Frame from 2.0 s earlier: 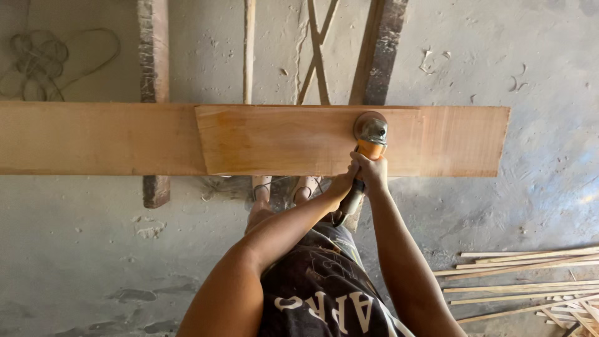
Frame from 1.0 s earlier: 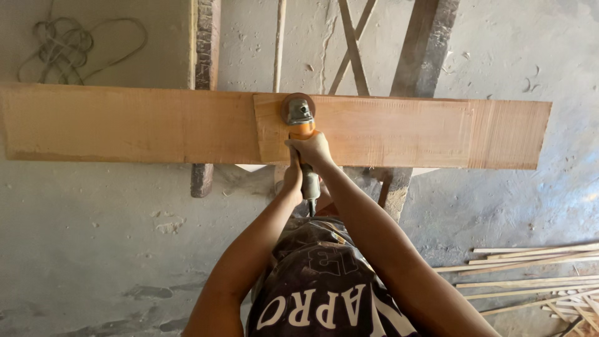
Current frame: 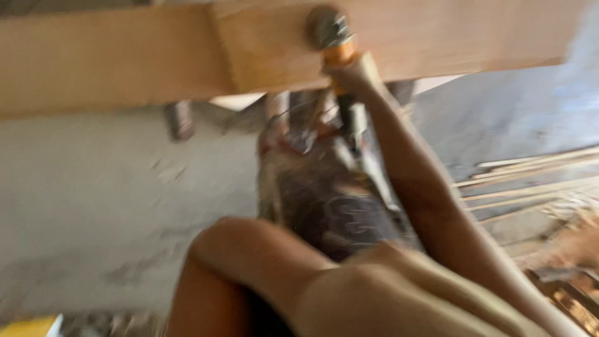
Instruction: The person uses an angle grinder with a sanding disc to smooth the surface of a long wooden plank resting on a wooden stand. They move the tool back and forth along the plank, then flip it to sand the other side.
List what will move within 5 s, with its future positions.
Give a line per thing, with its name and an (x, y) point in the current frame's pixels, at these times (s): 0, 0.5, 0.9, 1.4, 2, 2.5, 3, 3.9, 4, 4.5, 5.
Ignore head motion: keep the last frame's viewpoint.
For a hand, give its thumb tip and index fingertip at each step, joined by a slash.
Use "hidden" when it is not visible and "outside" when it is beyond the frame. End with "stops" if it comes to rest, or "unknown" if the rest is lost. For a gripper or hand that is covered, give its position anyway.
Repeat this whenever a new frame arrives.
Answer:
orange and grey angle grinder: (343, 66) (293, 67) (381, 68) (462, 75) (464, 69) (417, 59) (333, 58) (328, 67) (322, 69) (350, 80) (331, 76)
left hand: outside outside (412, 241)/(437, 236) (446, 96)/(444, 114) (450, 75)/(452, 104) (403, 66)/(415, 92) (320, 69)/(343, 92) (313, 76)/(337, 101) (306, 77)/(328, 97) (338, 89)/(356, 106) (323, 89)/(339, 102)
right hand: (328, 72)/(337, 71) (279, 77)/(286, 70) (365, 70)/(370, 65) (456, 70)/(459, 70) (454, 65)/(457, 67) (403, 57)/(408, 58) (316, 62)/(323, 61) (309, 66)/(316, 69) (302, 67)/(311, 69) (336, 80)/(338, 79) (322, 78)/(331, 73)

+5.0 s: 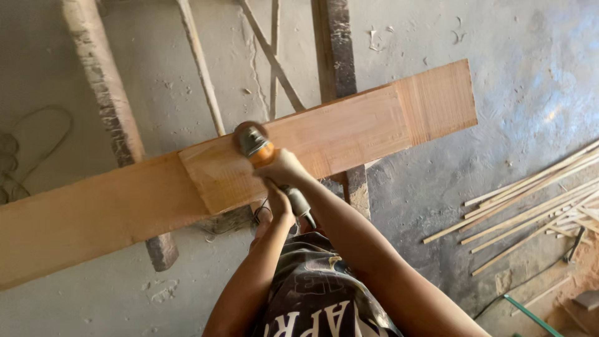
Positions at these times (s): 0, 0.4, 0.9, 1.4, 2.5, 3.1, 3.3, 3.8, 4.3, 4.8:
orange and grey angle grinder: (271, 165) (319, 154) (348, 149) (357, 150) (347, 165) (401, 151) (392, 150) (372, 159) (407, 170) (331, 175)
left hand: (268, 175)/(288, 178) (310, 165)/(330, 171) (336, 156)/(352, 175) (346, 160)/(361, 169) (336, 174)/(356, 183) (390, 156)/(402, 178) (380, 156)/(395, 173) (359, 170)/(377, 179) (395, 174)/(408, 191) (316, 187)/(337, 194)
right hand: (258, 175)/(267, 165) (308, 158)/(313, 154) (337, 148)/(341, 147) (349, 153)/(353, 148) (341, 169)/(345, 160) (391, 150)/(393, 152) (382, 150)/(384, 152) (370, 161)/(373, 157) (400, 169)/(402, 169) (323, 180)/(330, 172)

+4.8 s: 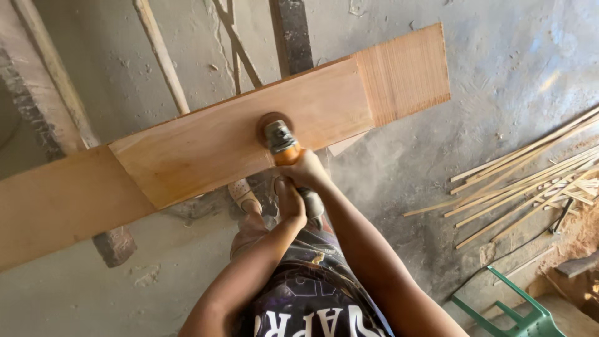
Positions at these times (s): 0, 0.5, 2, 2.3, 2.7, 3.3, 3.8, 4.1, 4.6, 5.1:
orange and grey angle grinder: (291, 164) (310, 162) (291, 185) (319, 188) (363, 182) (334, 172) (333, 173) (378, 157) (373, 144) (359, 110)
left hand: (277, 177)/(303, 183) (302, 173)/(324, 182) (288, 198)/(311, 206) (313, 198)/(333, 209) (353, 185)/(370, 200) (320, 177)/(338, 190) (324, 181)/(343, 193) (366, 162)/(379, 182) (361, 148)/(375, 171) (347, 118)/(366, 139)
right hand: (278, 171)/(288, 162) (299, 170)/(306, 164) (282, 196)/(289, 182) (312, 198)/(320, 184) (352, 184)/(356, 178) (321, 172)/(324, 168) (322, 175)/(327, 168) (367, 156)/(367, 154) (358, 141)/(362, 142) (346, 110)/(350, 112)

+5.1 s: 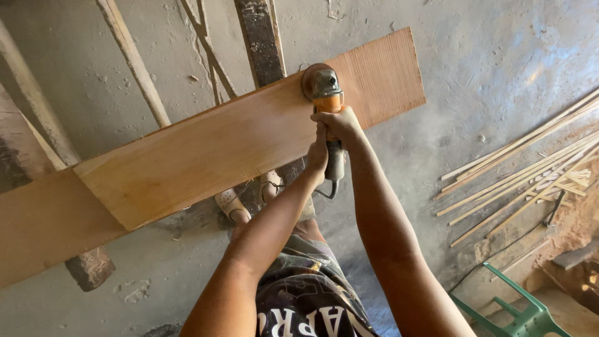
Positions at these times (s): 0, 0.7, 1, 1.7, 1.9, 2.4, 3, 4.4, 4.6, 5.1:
orange and grey angle grinder: (329, 115) (338, 120) (301, 144) (219, 205) (233, 211) (301, 189) (235, 187) (284, 185) (284, 171) (222, 188)
left hand: (318, 124)/(340, 143) (328, 131)/(342, 136) (293, 154)/(318, 159) (228, 218)/(243, 212) (242, 220)/(257, 218) (282, 194)/(296, 199) (229, 196)/(256, 203) (272, 191)/(296, 202) (273, 179)/(295, 196) (210, 198)/(240, 205)
right hand: (315, 117)/(320, 118) (323, 123)/(327, 123) (286, 152)/(293, 147) (201, 230)/(212, 209) (213, 237)/(225, 219) (285, 192)/(289, 187) (223, 195)/(228, 189) (267, 193)/(272, 185) (269, 175)/(274, 174) (205, 195)/(215, 190)

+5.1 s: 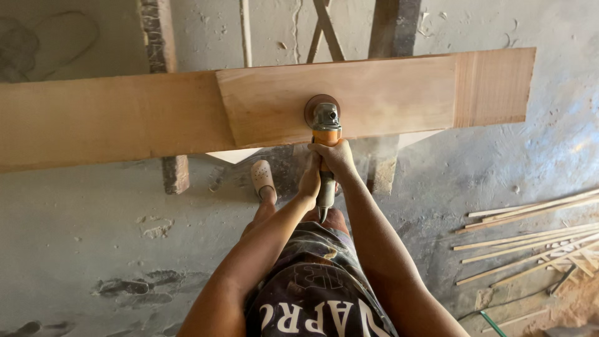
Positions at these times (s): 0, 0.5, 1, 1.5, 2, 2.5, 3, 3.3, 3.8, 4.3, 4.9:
orange and grey angle grinder: (327, 146) (274, 149) (294, 141) (339, 136) (281, 138) (249, 147) (284, 153) (295, 143) (314, 114) (255, 118) (340, 122)
left hand: (313, 152)/(333, 169) (261, 156)/(287, 168) (282, 153)/(304, 161) (327, 140)/(345, 165) (267, 144)/(293, 161) (241, 159)/(268, 163) (272, 161)/(294, 167) (280, 148)/(299, 158) (301, 121)/(324, 141) (245, 128)/(272, 132) (327, 127)/(344, 145)
right hand: (312, 147)/(317, 147) (260, 154)/(267, 151) (281, 148)/(289, 145) (326, 134)/(330, 135) (265, 141)/(273, 141) (234, 155)/(246, 149) (270, 162)/(280, 159) (278, 145)/(286, 146) (297, 117)/(305, 116) (238, 125)/(253, 122) (326, 121)/(331, 120)

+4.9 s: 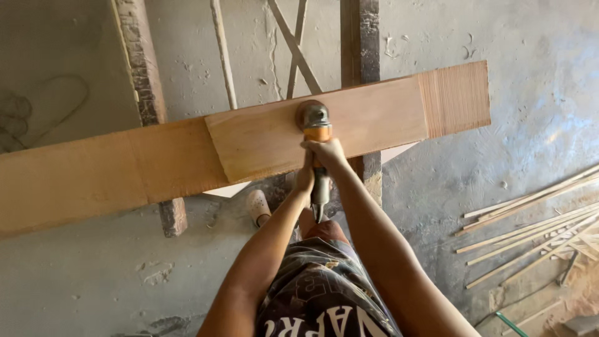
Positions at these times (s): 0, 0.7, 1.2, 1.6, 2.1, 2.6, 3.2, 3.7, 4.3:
orange and grey angle grinder: (318, 143) (341, 135) (321, 137) (284, 146) (324, 177) (252, 193) (296, 185) (306, 190) (309, 174)
left hand: (307, 150)/(326, 164) (330, 142)/(349, 159) (311, 143)/(335, 162) (271, 158)/(295, 163) (314, 188)/(330, 192) (246, 208)/(265, 205) (284, 192)/(304, 199) (297, 200)/(307, 198) (297, 181)/(314, 191)
right hand: (305, 145)/(309, 143) (327, 138)/(333, 138) (308, 141)/(314, 141) (270, 152)/(278, 149) (310, 186)/(314, 180) (239, 205)/(246, 195) (284, 190)/(287, 185) (297, 197)/(304, 191) (299, 181)/(303, 175)

